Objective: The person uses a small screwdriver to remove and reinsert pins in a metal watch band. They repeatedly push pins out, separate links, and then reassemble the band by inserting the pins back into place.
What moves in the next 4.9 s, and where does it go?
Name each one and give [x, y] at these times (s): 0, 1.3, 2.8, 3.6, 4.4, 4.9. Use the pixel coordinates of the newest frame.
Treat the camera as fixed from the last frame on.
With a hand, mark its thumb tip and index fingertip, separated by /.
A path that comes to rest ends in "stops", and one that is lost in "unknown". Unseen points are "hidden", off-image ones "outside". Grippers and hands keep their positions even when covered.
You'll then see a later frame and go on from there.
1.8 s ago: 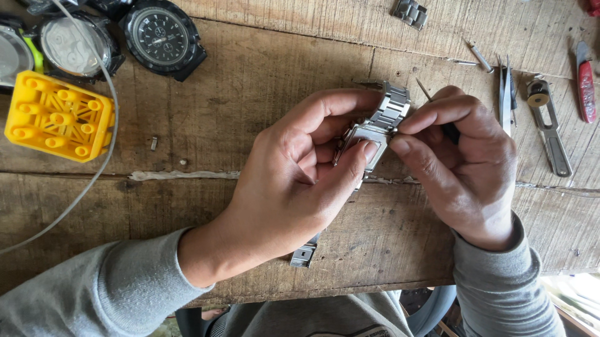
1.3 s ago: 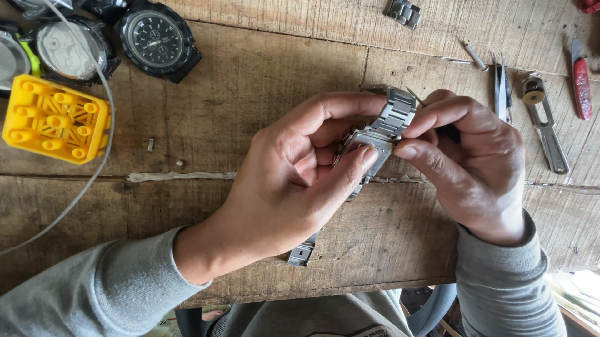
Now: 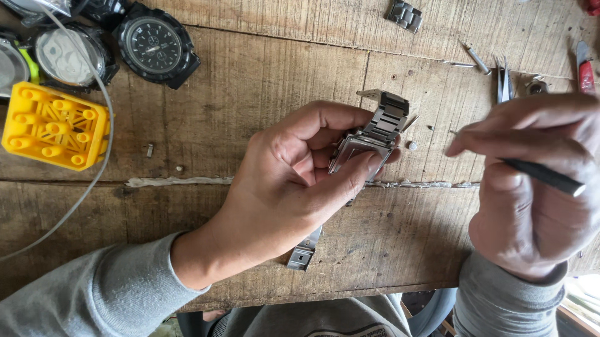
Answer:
small black-handled screwdriver: [527, 168] [456, 165] [447, 174] [437, 173] [436, 161] [437, 161]
right hand: [501, 163]/[477, 145] [444, 160]/[454, 149] [434, 166]/[443, 158] [415, 161]/[427, 163] [408, 144]/[419, 148] [404, 147]/[439, 144]

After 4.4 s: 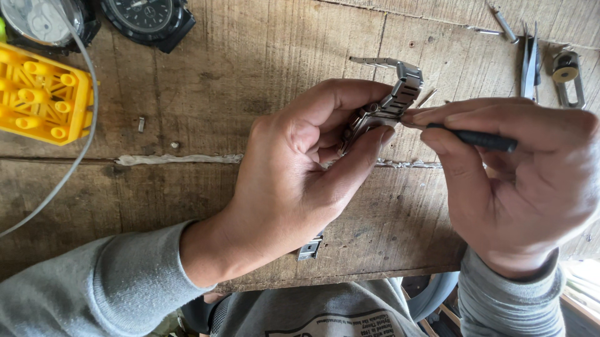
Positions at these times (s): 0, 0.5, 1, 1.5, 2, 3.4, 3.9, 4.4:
small black-handled screwdriver: [461, 136] [462, 136] [476, 142] [521, 108] [525, 122] [479, 122] [472, 128] [471, 127]
right hand: [430, 117]/[441, 122] [424, 121]/[467, 116] [452, 120]/[495, 136] [501, 95]/outside [509, 127]/[493, 95] [485, 119]/[481, 103] [464, 120]/[473, 110] [457, 112]/[473, 111]

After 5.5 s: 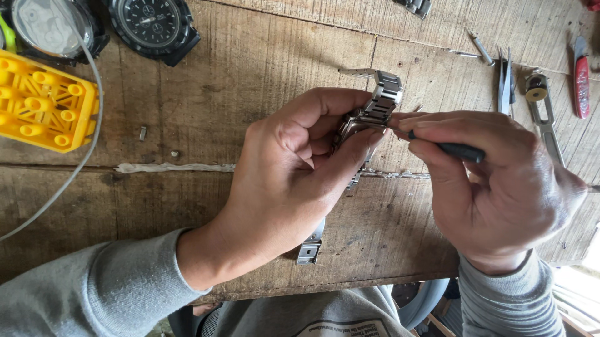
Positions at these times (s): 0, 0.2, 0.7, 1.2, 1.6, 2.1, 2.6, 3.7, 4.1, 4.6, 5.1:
silver watch with metal band: [361, 126] [360, 127] [364, 130] [365, 130] [365, 136] [363, 136] [362, 135] [362, 136] [356, 133] [349, 131] [355, 133]
small black-handled screwdriver: [442, 146] [441, 145] [450, 139] [457, 138] [452, 152] [455, 154] [455, 154] [447, 156] [437, 156] [419, 175] [465, 173]
left hand: [379, 144]/[380, 111] [377, 145]/[378, 115] [383, 147]/[386, 115] [378, 147]/[384, 113] [388, 156]/[392, 120] [391, 154]/[390, 122] [388, 154]/[389, 123] [383, 154]/[385, 124] [377, 146]/[379, 119] [372, 143]/[369, 124] [379, 144]/[374, 121]
right hand: [416, 132]/[438, 126] [409, 134]/[441, 126] [405, 125]/[453, 124] [415, 129]/[462, 122] [412, 140]/[424, 133] [432, 142]/[420, 134] [419, 136]/[429, 135] [407, 131]/[441, 133] [399, 138]/[445, 137] [385, 165]/[428, 161] [448, 163]/[469, 158]

